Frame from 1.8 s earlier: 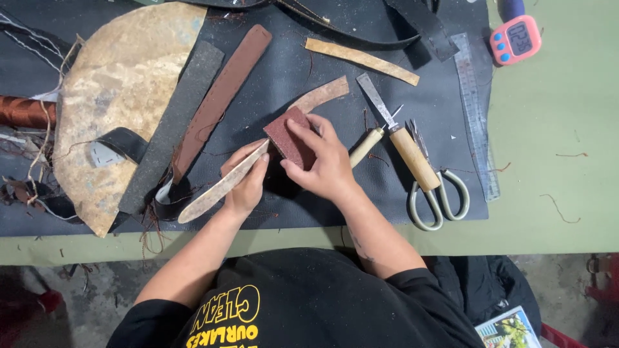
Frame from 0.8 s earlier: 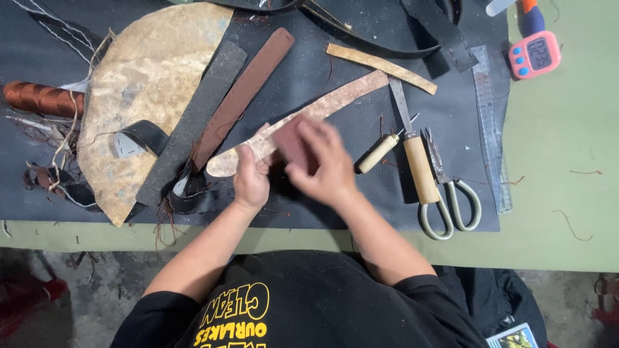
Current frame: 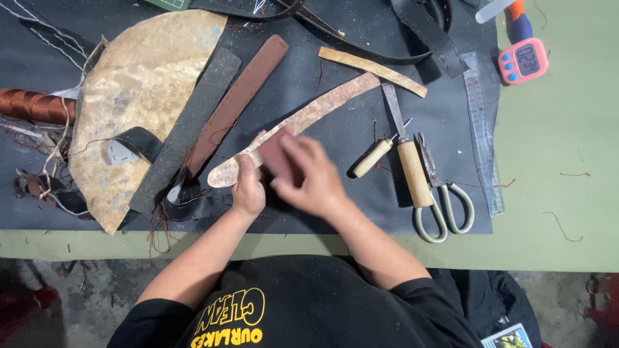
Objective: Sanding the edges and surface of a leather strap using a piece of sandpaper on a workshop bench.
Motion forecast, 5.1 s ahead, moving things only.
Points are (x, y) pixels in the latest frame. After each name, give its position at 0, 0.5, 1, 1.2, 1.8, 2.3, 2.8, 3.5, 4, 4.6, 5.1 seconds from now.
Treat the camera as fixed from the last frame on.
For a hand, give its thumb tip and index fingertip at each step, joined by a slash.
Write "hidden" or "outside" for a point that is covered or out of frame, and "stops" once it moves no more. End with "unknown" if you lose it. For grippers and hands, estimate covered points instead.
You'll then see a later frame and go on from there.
mottled tan leather strap with rounded tip: (290, 126) (289, 124) (289, 123) (288, 122) (288, 124) (294, 129) (299, 121) (293, 122) (289, 133) (285, 126) (276, 127)
folded reddish-brown sandpaper: (280, 156) (275, 160) (284, 150) (296, 142) (278, 156) (339, 126) (294, 149) (328, 125) (321, 127) (288, 149) (315, 133)
left hand: (246, 153)/(265, 132) (244, 158)/(260, 139) (242, 166)/(260, 147) (242, 158)/(265, 139) (238, 159)/(263, 139) (251, 159)/(280, 151) (272, 160)/(269, 143) (265, 158)/(268, 138) (269, 173)/(266, 163) (262, 163)/(257, 156) (216, 149)/(252, 145)
right hand: (276, 184)/(282, 138) (273, 191)/(274, 146) (282, 180)/(283, 136) (292, 168)/(299, 126) (277, 187)/(276, 142) (354, 133)/(337, 108) (284, 176)/(298, 130) (315, 144)/(337, 104) (308, 146)/(334, 105) (282, 176)/(292, 130) (299, 152)/(328, 105)

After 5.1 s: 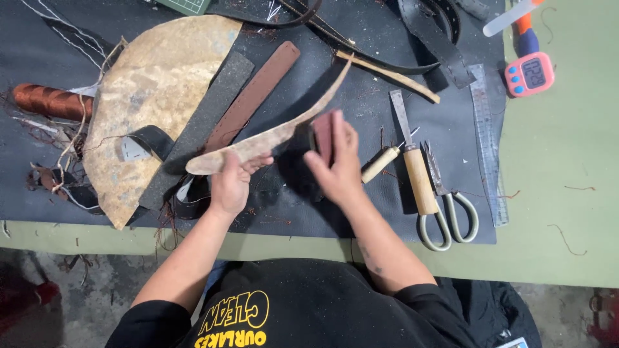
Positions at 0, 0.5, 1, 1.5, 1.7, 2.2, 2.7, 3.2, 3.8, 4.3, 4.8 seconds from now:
mottled tan leather strap with rounded tip: (285, 130) (297, 141) (307, 139) (298, 143) (303, 147) (295, 145) (266, 137) (285, 216) (262, 187) (260, 195) (277, 189)
folded reddish-brown sandpaper: (324, 137) (292, 160) (292, 160) (302, 150) (344, 128) (348, 131) (360, 132) (362, 127) (323, 140) (319, 149) (313, 145)
left hand: (226, 150)/(261, 147) (267, 165)/(275, 156) (266, 165)/(276, 163) (265, 164)/(277, 163) (269, 167)/(281, 164) (264, 163)/(274, 157) (272, 124)/(271, 112) (303, 225)/(302, 177) (274, 149)/(284, 136) (275, 165)/(283, 153) (288, 182)/(299, 148)
right hand: (307, 156)/(338, 111) (280, 189)/(297, 136) (282, 185)/(294, 139) (292, 174)/(306, 126) (331, 142)/(358, 105) (335, 145)/(357, 109) (348, 140)/(371, 107) (350, 140)/(376, 106) (314, 164)/(327, 124) (310, 177)/(322, 133) (303, 171)/(318, 129)

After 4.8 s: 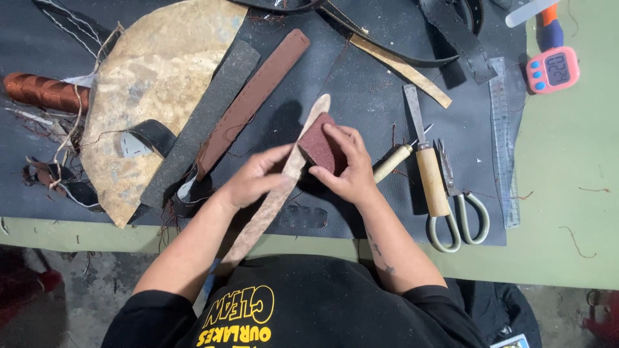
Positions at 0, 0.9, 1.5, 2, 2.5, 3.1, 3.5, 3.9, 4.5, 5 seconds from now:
mottled tan leather strap with rounded tip: (282, 189) (269, 178) (268, 178) (266, 179) (270, 178) (267, 165) (271, 160) (274, 163) (279, 170) (282, 174)
folded reddish-brown sandpaper: (321, 143) (324, 144) (318, 146) (295, 160) (319, 139) (380, 122) (371, 123) (356, 126) (352, 126) (351, 128)
left hand: (294, 182)/(306, 146) (277, 152)/(300, 142) (285, 158)/(302, 150) (288, 160)/(296, 164) (289, 153)/(304, 154) (265, 138)/(297, 146) (264, 134)/(298, 142) (278, 154)/(292, 144) (288, 160)/(295, 150) (298, 169)/(304, 153)
right hand: (310, 171)/(327, 126) (310, 164)/(338, 122) (307, 169)/(329, 127) (290, 184)/(301, 146) (309, 163)/(328, 121) (365, 135)/(403, 103) (357, 138)/(392, 103) (341, 145)/(376, 103) (336, 149)/(369, 103) (335, 150)/(367, 106)

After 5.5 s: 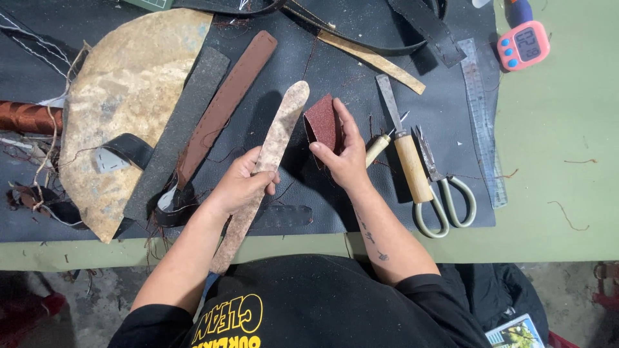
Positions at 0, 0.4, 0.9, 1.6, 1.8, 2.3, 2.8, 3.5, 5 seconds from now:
folded reddish-brown sandpaper: (322, 126) (324, 124) (325, 122) (285, 154) (304, 137) (287, 154) (283, 160) (291, 151) (346, 114)
right hand: (309, 148)/(337, 100) (310, 146)/(340, 99) (309, 145)/(340, 97) (285, 183)/(290, 129) (297, 165)/(314, 112) (284, 183)/(290, 128) (283, 191)/(282, 138) (290, 182)/(293, 128) (329, 138)/(366, 91)

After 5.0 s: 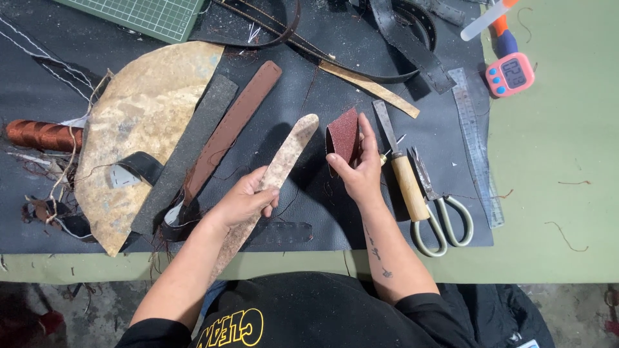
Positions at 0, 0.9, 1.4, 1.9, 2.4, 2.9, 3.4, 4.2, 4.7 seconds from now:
mottled tan leather strap with rounded tip: (259, 195) (262, 197) (266, 196) (254, 186) (244, 194) (247, 197) (255, 195) (260, 191) (264, 186)
folded reddish-brown sandpaper: (343, 136) (315, 149) (322, 146) (294, 167) (313, 150) (311, 151) (308, 149) (321, 145) (325, 140)
left hand: (278, 193)/(286, 171) (278, 196)/(286, 170) (281, 195)/(288, 169) (266, 182)/(270, 161) (274, 179)/(270, 183) (256, 199)/(260, 182) (273, 185)/(268, 190) (256, 202)/(258, 185) (263, 192)/(265, 183)
right hand: (327, 158)/(362, 116) (305, 176)/(329, 126) (311, 172)/(338, 124) (289, 193)/(304, 141) (303, 172)/(324, 129) (302, 174)/(320, 133) (299, 174)/(317, 133) (311, 166)/(332, 126) (315, 158)/(338, 121)

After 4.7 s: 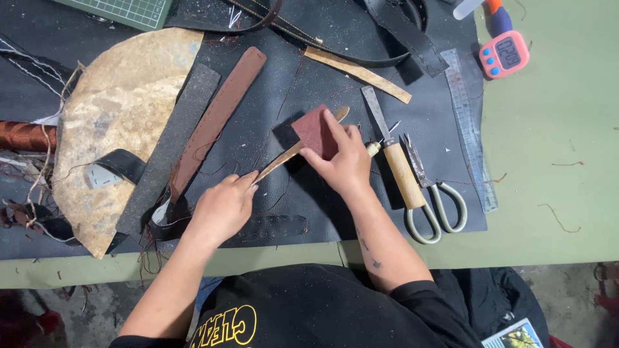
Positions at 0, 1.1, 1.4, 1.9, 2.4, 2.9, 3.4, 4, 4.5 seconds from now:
mottled tan leather strap with rounded tip: (253, 183) (255, 181) (257, 183) (264, 169) (261, 176) (262, 179) (265, 181) (268, 177) (265, 176)
folded reddish-brown sandpaper: (314, 131) (325, 125) (317, 129) (280, 160) (297, 142) (317, 135) (319, 133) (285, 159) (284, 159)
left hand: (253, 188)/(255, 179) (254, 186)/(261, 174) (258, 188)/(264, 176) (257, 182)/(263, 185) (257, 186)/(263, 186) (259, 188)/(268, 179) stops
right hand: (305, 151)/(327, 111) (308, 144)/(343, 102) (300, 151)/(334, 104) (272, 188)/(285, 137) (289, 168)/(306, 120) (308, 157)/(331, 112) (310, 156)/(334, 111) (279, 186)/(292, 136) (279, 186)/(291, 137)

